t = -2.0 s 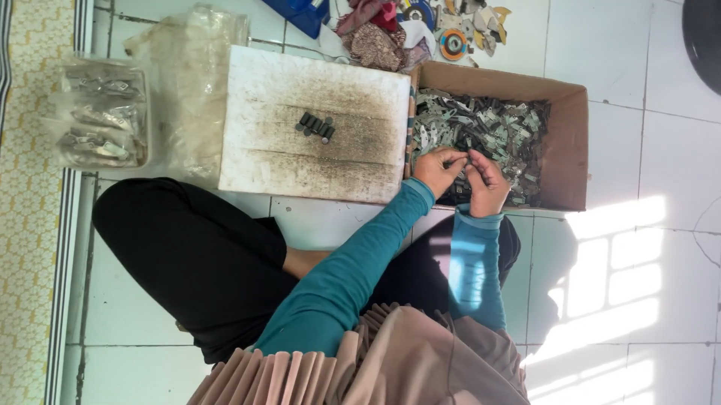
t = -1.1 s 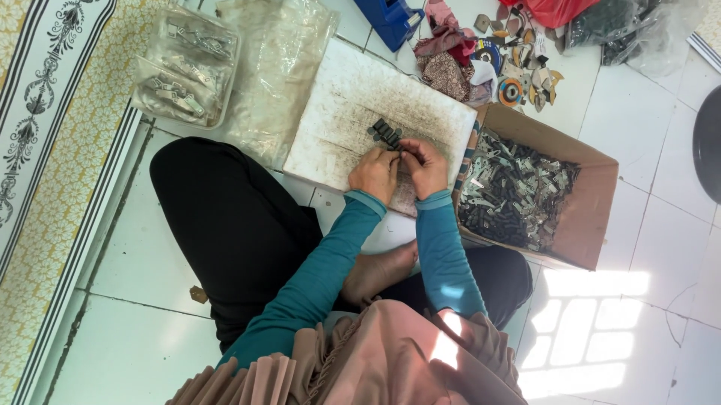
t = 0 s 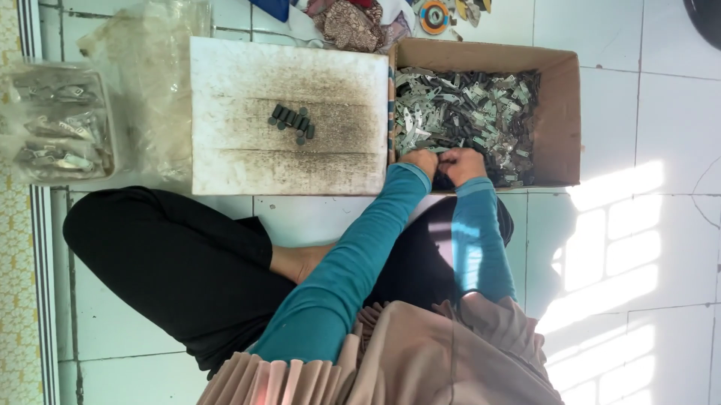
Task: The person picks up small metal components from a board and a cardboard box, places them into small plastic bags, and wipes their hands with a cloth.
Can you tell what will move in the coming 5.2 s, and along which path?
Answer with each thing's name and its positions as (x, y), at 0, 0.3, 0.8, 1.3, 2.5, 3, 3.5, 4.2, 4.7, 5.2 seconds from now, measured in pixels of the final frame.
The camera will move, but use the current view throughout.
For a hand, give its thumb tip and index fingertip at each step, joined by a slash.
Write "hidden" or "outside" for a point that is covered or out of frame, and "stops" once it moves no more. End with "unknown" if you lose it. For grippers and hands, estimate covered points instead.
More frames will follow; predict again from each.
small dark metal component: hidden hidden hidden (449, 138) (454, 135) (338, 142) (325, 131) stops
left hand: (426, 168)/(425, 170) (422, 164)/(421, 170) (424, 165)/(425, 165) (428, 161)/(427, 166) (452, 143)/(448, 137) (340, 149)/(337, 143) (310, 154)/(312, 149) (316, 154)/(319, 147) (439, 171)/(443, 162) (427, 164)/(429, 169)
right hand: (439, 164)/(440, 156) (437, 167)/(435, 162) (439, 158)/(444, 157) (454, 144)/(455, 138) (460, 138)/(465, 121) (338, 140)/(339, 122) (321, 135)/(323, 118) (350, 131)/(343, 115) (445, 153)/(449, 149) (445, 159)/(448, 163)

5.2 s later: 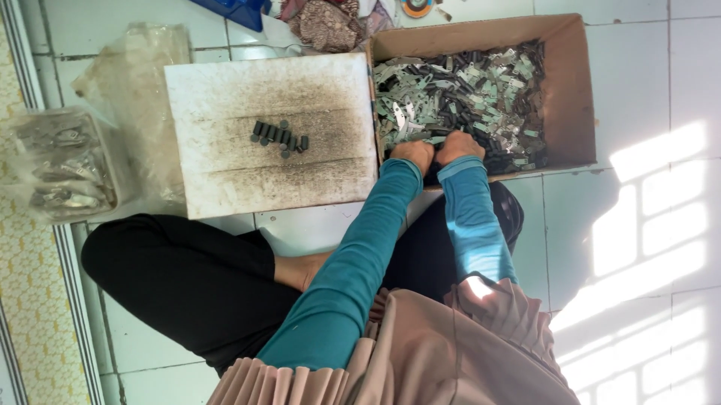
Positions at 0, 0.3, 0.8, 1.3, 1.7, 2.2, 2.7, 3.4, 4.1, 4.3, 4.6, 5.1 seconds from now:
small dark metal component: hidden hidden (438, 135) (449, 129) (456, 129) (457, 125) (455, 126) (454, 124) (326, 158) (314, 156) (313, 151) (320, 147)
left hand: (420, 159)/(423, 163) (421, 159)/(426, 164) (434, 142)/(436, 134) (451, 136)/(450, 124) (453, 136)/(451, 124) (454, 134)/(451, 121) (451, 131)/(449, 123) (450, 131)/(449, 124) (319, 168)/(316, 168) (306, 167)/(300, 169) (303, 168)/(300, 167) (290, 166)/(290, 162)
right hand: (442, 149)/(447, 153) (439, 152)/(441, 153) (443, 137)/(446, 135) (453, 129)/(454, 126) (465, 122)/(464, 118) (463, 123)/(467, 115) (459, 126)/(465, 117) (459, 122)/(464, 113) (327, 154)/(323, 144) (315, 151)/(310, 140) (316, 148)/(312, 138) (316, 147)/(316, 133)

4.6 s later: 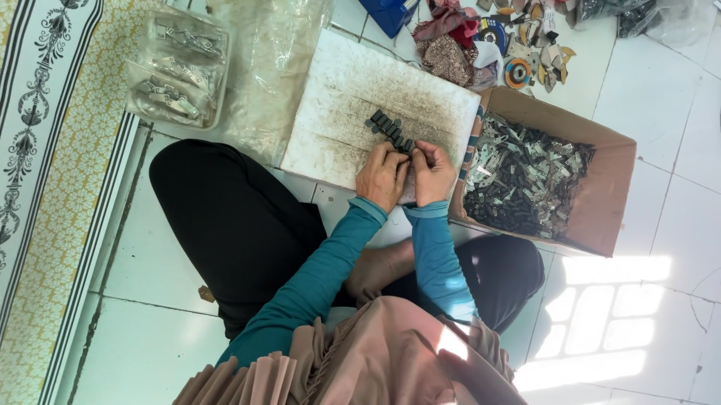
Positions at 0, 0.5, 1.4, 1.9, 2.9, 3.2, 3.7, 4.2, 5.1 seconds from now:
left hand: (404, 161)/(402, 160) (392, 156)/(393, 152) (395, 155)/(395, 149) (395, 151)/(395, 145) (392, 148)/(390, 134) (390, 148)/(389, 130) (414, 151)/(419, 141) (473, 205)/(473, 204) (483, 193)/(479, 193)
right hand: (418, 150)/(419, 140) (415, 149)/(420, 137) (419, 145)/(415, 129) (412, 144)/(408, 129) (403, 137)/(402, 120) (401, 138)/(401, 120) (494, 154)/(498, 142) (491, 203)/(487, 199) (495, 202)/(491, 203)

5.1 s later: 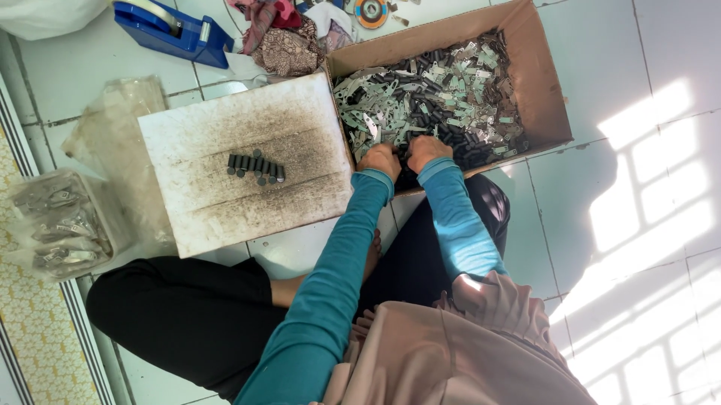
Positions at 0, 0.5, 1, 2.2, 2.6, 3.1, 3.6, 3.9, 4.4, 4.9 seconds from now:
small round metal piece: hidden (400, 137) (399, 132) (292, 193) (283, 192) (278, 199) (262, 192) stops
left hand: (394, 156)/(394, 155) (395, 135)/(393, 134) (394, 132)/(392, 129) (281, 208)/(279, 206) (274, 207)/(271, 205) (271, 209)/(264, 204) (395, 167)/(403, 152) (385, 177)/(387, 170) (394, 168)/(391, 165) (396, 172)/(391, 169)
right hand: (414, 155)/(413, 156) (406, 137)/(405, 132) (405, 132)/(410, 127) (287, 196)/(273, 193) (274, 195)/(263, 194) (278, 191)/(269, 177) (414, 144)/(415, 131) (412, 149)/(414, 138) (406, 148)/(412, 145) (403, 146)/(410, 142)

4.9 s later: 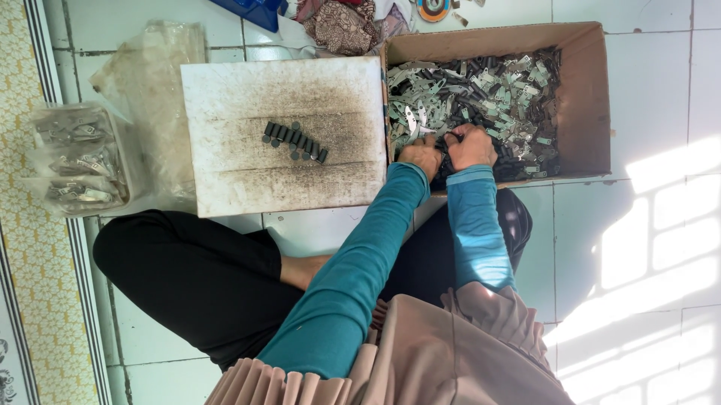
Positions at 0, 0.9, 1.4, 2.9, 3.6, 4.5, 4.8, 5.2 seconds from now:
small dark metal component: (446, 138) (443, 117) (443, 116) (248, 122) (255, 129) stops
small clear plastic bag: hidden hidden hidden hidden hidden hidden (132, 122) (153, 112)
left hand: (432, 162)/(428, 159) (433, 118)/(439, 113) (434, 117)/(440, 111) (234, 145)/(229, 136) (228, 149)/(226, 138) (202, 181)/(204, 166) (166, 166)/(153, 149) (182, 160)/(162, 142)
right hand: (448, 137)/(454, 135) (448, 117)/(453, 111) (452, 115)/(457, 111) (243, 118)/(245, 113) (279, 127)/(266, 122) (239, 149)/(232, 144) (174, 168)/(161, 167) (168, 139)/(160, 135)

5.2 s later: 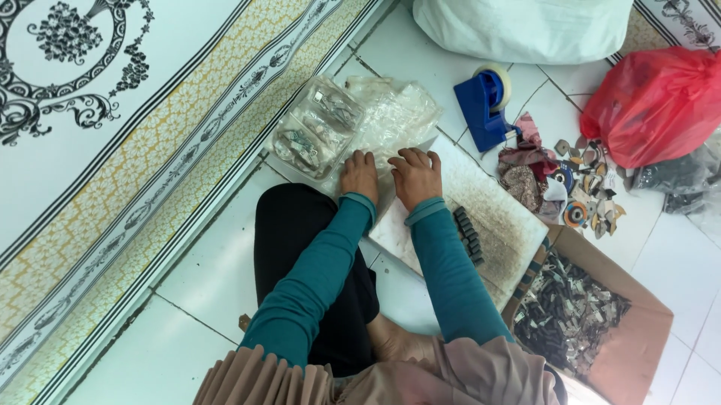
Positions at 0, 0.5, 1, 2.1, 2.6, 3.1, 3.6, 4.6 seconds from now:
small clear plastic bag: (385, 137) (380, 137) (379, 146) (373, 282) (411, 282) (458, 287) (449, 282) (437, 267)
left hand: (366, 179)/(367, 157) (365, 168)/(361, 143) (373, 158)/(366, 159) (358, 281)/(362, 274) (376, 260)/(370, 259) (451, 300)/(461, 277) (419, 294)/(435, 273) (424, 275)/(434, 254)
right hand: (394, 168)/(391, 161) (388, 163)/(388, 153) (388, 166)/(387, 161) (412, 214)/(383, 217) (453, 295)/(451, 292) (426, 304)/(434, 305) (464, 291)/(462, 300) (474, 254)/(486, 245)

